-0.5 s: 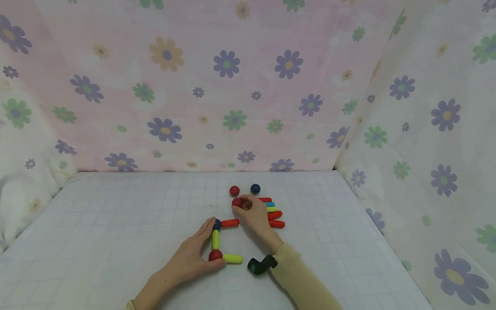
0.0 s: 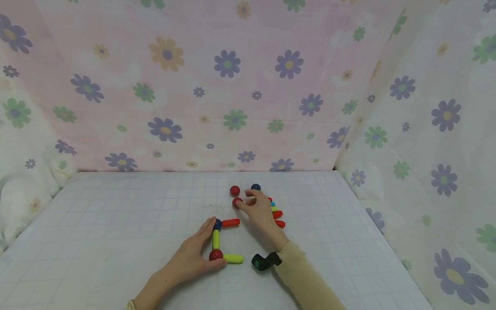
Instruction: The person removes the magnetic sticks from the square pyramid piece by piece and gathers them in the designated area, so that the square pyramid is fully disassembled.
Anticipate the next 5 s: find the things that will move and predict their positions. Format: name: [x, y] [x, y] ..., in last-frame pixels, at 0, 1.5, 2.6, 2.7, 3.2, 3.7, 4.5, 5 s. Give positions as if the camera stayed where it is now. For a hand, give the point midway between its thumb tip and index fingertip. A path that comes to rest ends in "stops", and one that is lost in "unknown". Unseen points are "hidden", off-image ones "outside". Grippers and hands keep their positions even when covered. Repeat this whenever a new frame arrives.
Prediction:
red magnetic stick: [231, 223] [230, 222] [231, 223] [231, 223] [231, 224] [232, 223] [244, 223] [272, 239]
right hand: [244, 199] [226, 225] [226, 226] [226, 226] [225, 226] [225, 226] [238, 225] [270, 240]

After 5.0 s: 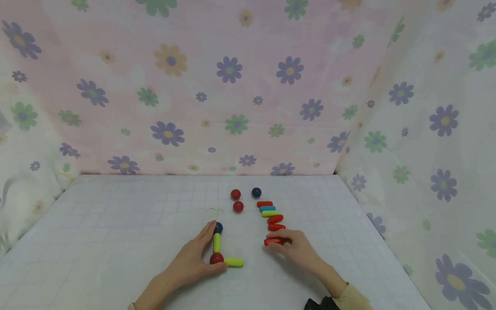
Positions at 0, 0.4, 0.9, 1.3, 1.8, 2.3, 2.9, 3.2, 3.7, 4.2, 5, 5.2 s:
right hand: [271, 243] [277, 248] [279, 244] [281, 241] [282, 239] [277, 229] [247, 242] [243, 250] [239, 261] [238, 262] stops

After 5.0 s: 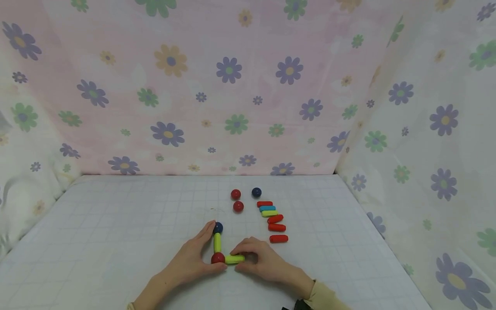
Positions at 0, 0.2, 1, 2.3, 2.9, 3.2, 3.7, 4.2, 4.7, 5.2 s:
yellow-green magnetic stick: [235, 259] [236, 259] [237, 259] [239, 260] [241, 260] [243, 253] [266, 242] [279, 249] [280, 245] [280, 243]
right hand: [236, 262] [235, 263] [233, 262] [232, 264] [232, 262] [237, 254] [263, 246] [276, 253] [278, 249] [279, 246]

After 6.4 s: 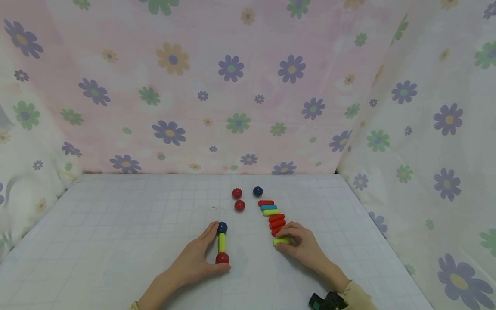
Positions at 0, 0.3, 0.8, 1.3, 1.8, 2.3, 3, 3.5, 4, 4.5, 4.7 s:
dark blue magnetic ball: [222, 227] [222, 227] [222, 227] [228, 229] [241, 231] [245, 236] stops
red magnetic ball: [222, 258] [222, 259] [222, 259] [222, 261] [219, 253] [214, 243] stops
right hand: [280, 241] [269, 229] [235, 224] [231, 230] [240, 235] [243, 239] stops

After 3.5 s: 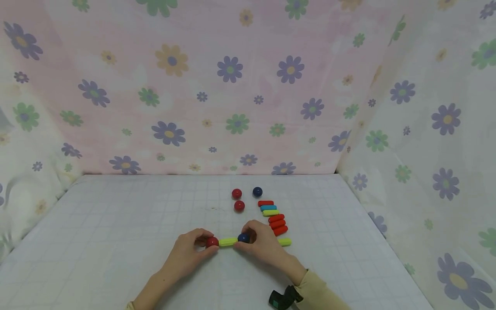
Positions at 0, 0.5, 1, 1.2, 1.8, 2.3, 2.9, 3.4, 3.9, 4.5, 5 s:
dark blue magnetic ball: [243, 239] [243, 239] [246, 238] [246, 238] [242, 221] [234, 211] [221, 206] [217, 206] stops
right hand: [242, 241] [242, 241] [244, 240] [243, 240] [241, 223] [233, 212] [223, 205] [219, 206] [219, 209] [227, 213] [241, 228]

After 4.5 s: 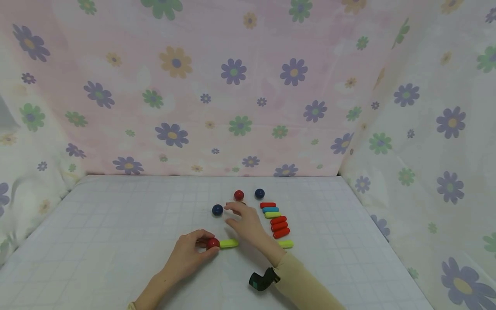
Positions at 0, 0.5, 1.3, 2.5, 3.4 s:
yellow-green magnetic stick: [229, 244] [228, 244] [230, 245] [236, 247] [243, 242]
right hand: [229, 214] [243, 229] [237, 244] [230, 250] [235, 245]

